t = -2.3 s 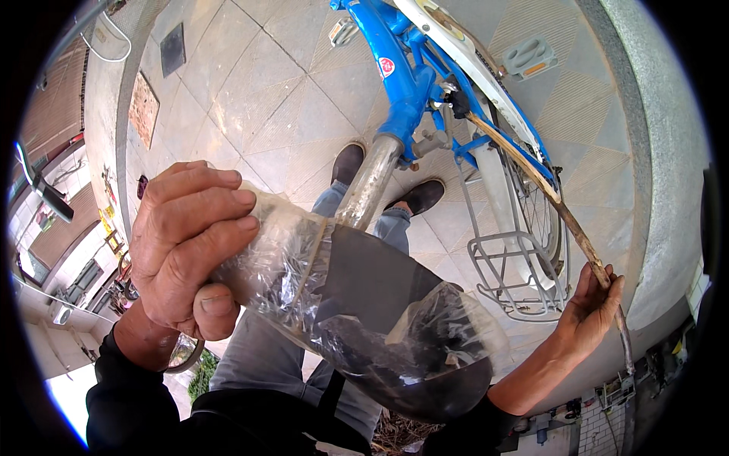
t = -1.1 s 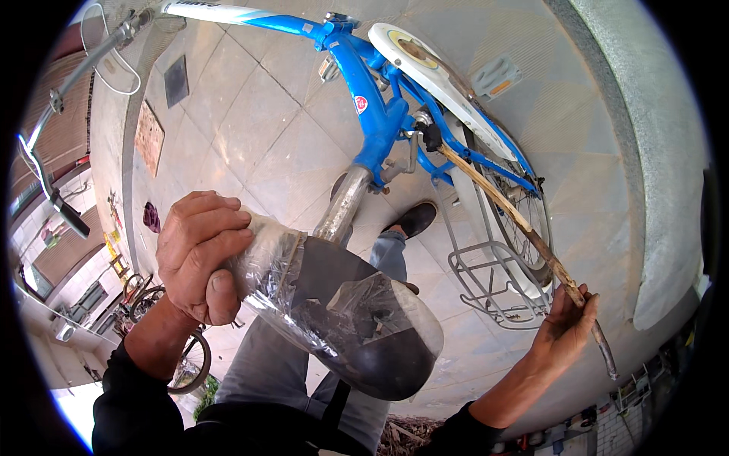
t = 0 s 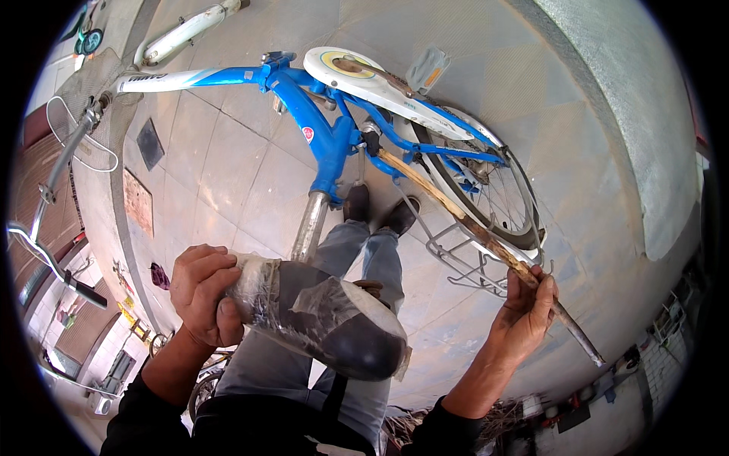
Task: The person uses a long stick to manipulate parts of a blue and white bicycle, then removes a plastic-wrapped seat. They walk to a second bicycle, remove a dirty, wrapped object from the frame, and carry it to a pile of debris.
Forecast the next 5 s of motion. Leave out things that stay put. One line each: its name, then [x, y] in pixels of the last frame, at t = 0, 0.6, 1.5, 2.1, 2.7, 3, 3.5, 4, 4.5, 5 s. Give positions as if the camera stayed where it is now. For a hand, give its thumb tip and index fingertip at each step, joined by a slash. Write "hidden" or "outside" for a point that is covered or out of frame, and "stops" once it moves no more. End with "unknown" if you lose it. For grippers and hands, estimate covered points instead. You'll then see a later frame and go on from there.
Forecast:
long wooden stick with black tip: [467, 222] [485, 238] [496, 184] [474, 169] [471, 171] [471, 170] [511, 210] [512, 329] [483, 359] [512, 368]
blue and white bicycle: [334, 142] [339, 141] [333, 142] [332, 145] [334, 147] [335, 150] [341, 154] [352, 154] [373, 153] [417, 195]
left hand: [233, 296]/[232, 271] [179, 259]/[195, 241] [186, 269]/[209, 252] [185, 270]/[207, 252] [184, 267]/[205, 250] [183, 266]/[204, 249] [181, 261]/[202, 245] [184, 241]/[201, 224] [200, 258]/[193, 218] [314, 305]/[241, 253]
right hand: [550, 285]/[544, 275] [574, 301]/[566, 288] [588, 218]/[576, 208] [562, 192]/[554, 190] [555, 193]/[548, 193] [556, 192]/[548, 192] [588, 258]/[577, 250] [549, 384]/[543, 377] [519, 396]/[513, 391] [536, 397]/[534, 392]

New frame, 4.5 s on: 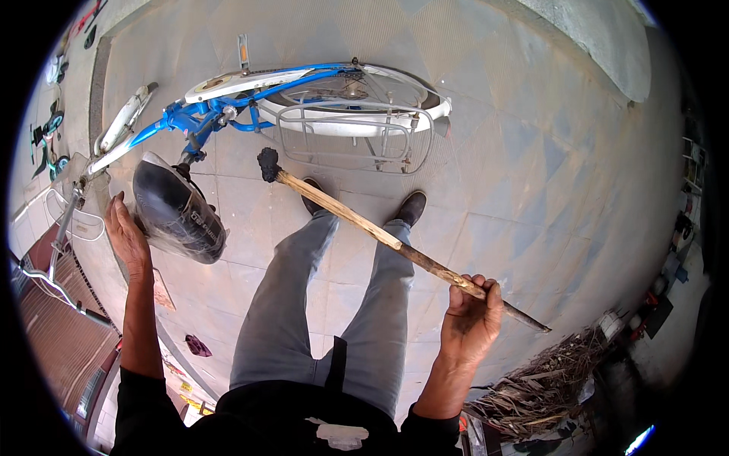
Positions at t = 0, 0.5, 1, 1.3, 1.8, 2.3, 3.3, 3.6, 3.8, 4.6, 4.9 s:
long wooden stick with black tip: [404, 250] [488, 264] [524, 214] [522, 158] [475, 107] [456, 83] [447, 76] [442, 70] [451, 72] [446, 76] [441, 77]
blue and white bicycle: [211, 116] [227, 117] [219, 109] [206, 101] [216, 100] [216, 114] stops
left hand: [118, 205]/[122, 194] [141, 182]/[126, 182] [152, 188]/[131, 189] [157, 193]/[134, 189] [147, 205]/[130, 199] [128, 223]/[117, 213] [127, 223]/[117, 221] [127, 223]/[118, 218] [127, 223]/[118, 222] [123, 231]/[114, 234] [126, 226]/[116, 226]
right hand: [501, 289]/[488, 286] [556, 294]/[548, 288] [592, 251]/[584, 246] [598, 200]/[589, 195] [541, 115]/[531, 117] [508, 79]/[502, 80] [491, 72]/[487, 69] [473, 70]/[470, 65] [485, 73]/[482, 68] [476, 81]/[472, 74] [461, 80]/[456, 75]

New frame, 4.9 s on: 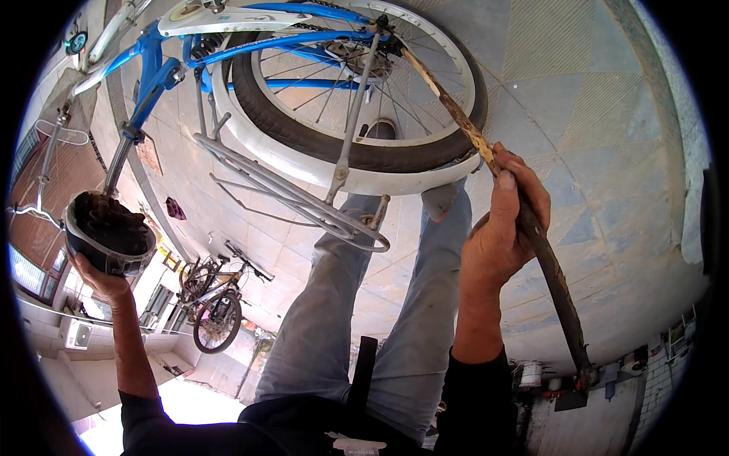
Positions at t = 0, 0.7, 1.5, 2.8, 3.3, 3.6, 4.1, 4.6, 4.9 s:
long wooden stick with black tip: [484, 150] [465, 177] [487, 153] [543, 104] [622, 223] outside outside hidden [103, 446]
blue and white bicycle: [167, 72] [167, 73] [168, 75] [181, 72] [202, 46] [200, 43] [161, 46] stops
left hand: [76, 256]/[73, 229] [76, 256]/[72, 226] [76, 258]/[72, 233] [84, 253]/[75, 227] [100, 229]/[77, 219] [144, 268]/[118, 254] [280, 330]/[285, 323] [318, 355]/[324, 350] [309, 347]/[317, 342]
right hand: [510, 182]/[511, 164] [497, 229]/[499, 208] [545, 208]/[543, 193] [638, 202]/[627, 177] unknown

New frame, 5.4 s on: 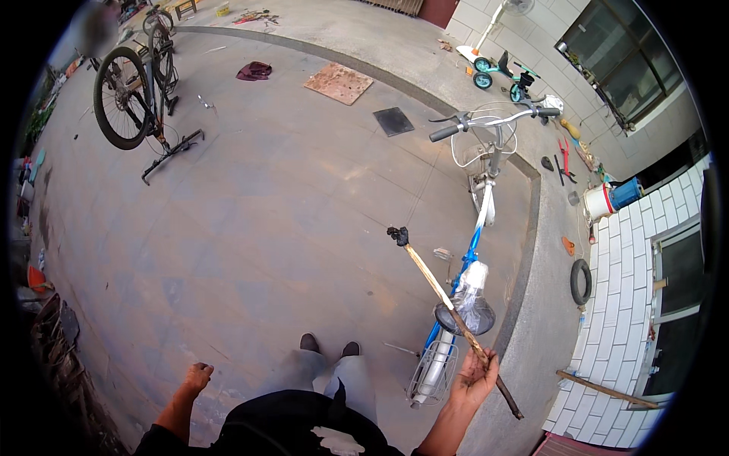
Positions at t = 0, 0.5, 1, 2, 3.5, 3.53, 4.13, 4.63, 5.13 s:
long wooden stick with black tip: [454, 315] [361, 220] [229, 165] [89, 169] [69, 123] [69, 122] [71, 108] [71, 96] [69, 93]
left hand: [212, 367]/[211, 370] [185, 347]/[187, 352] [198, 387]/[207, 395] [80, 296]/[87, 306] [53, 228]/[55, 234] [53, 228]/[55, 234] [42, 165]/[43, 170] [47, 168]/[47, 172] [44, 146]/[45, 149]
right hand: [498, 360]/[492, 354] [418, 237]/[411, 235] [266, 144]/[263, 149] [97, 141]/[96, 145] [74, 108]/[74, 110] [74, 107]/[74, 109] [74, 97]/[74, 99] [74, 87]/[74, 88] [71, 85]/[71, 86]

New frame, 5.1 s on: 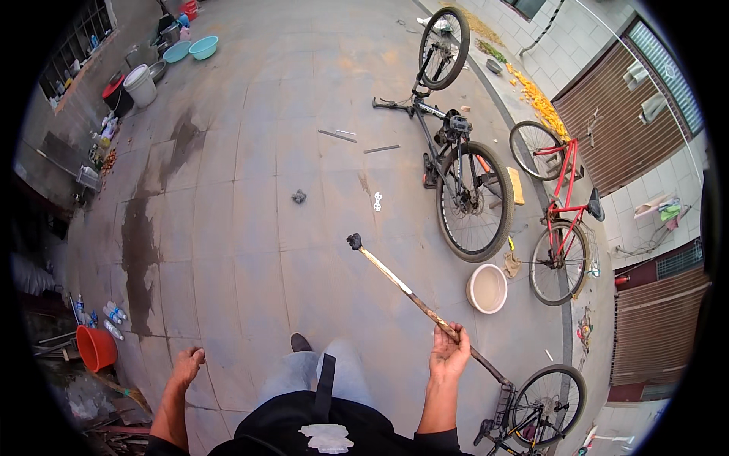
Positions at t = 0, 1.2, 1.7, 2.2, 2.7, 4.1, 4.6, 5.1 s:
long wooden stick with black tip: [418, 301] [356, 65] [352, 23] [361, 2] outside [452, 15] [481, 45] [504, 72]
left hand: [201, 353]/[203, 352] [215, 76]/[212, 84] [292, 30]/[287, 37] outside/[355, 5] outside [445, 11]/[446, 11] [476, 37]/[478, 37] [503, 65]/[505, 65]
right hand: [465, 329]/[459, 326] [376, 69]/[376, 71] [370, 27]/[369, 28] [375, 5]/[374, 5] [391, 1]/[390, 2] [454, 28]/[453, 29] [470, 48]/[468, 50] [479, 55]/[484, 62]

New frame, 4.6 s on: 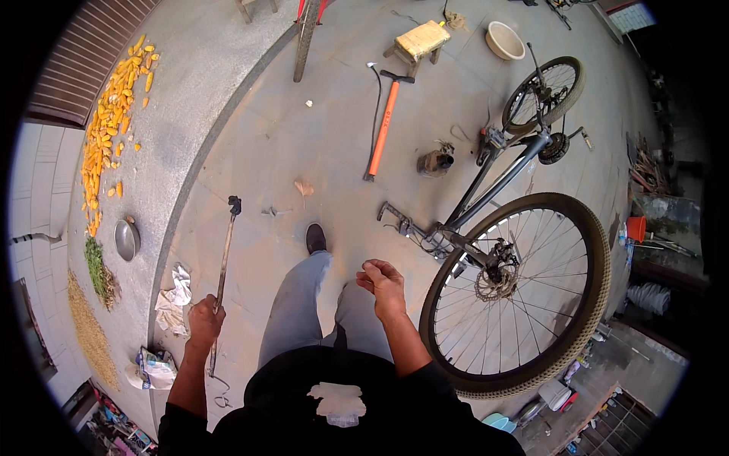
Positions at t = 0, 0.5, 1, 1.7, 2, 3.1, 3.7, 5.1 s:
long wooden stick with black tip: [222, 279] [284, 139] [393, 55] [400, 84] [402, 92] [412, 105] [416, 112] [415, 112]
dirty tattered rag: [448, 147] [448, 147] [448, 147] [448, 147] [448, 147] [459, 144] [465, 149] [439, 189]
left hand: [222, 310]/[215, 309] [262, 160]/[257, 155] [365, 62]/[367, 57] [383, 89]/[385, 85] [386, 98]/[388, 94] [396, 105]/[398, 101] [395, 111]/[397, 107] [396, 115]/[398, 113]
right hand: [369, 265]/[369, 264] [478, 204]/[446, 183] [459, 158]/[457, 159] [456, 149]/[457, 150] [458, 154]/[458, 155] [462, 152]/[464, 153] [477, 160]/[477, 162] [442, 205]/[442, 207]

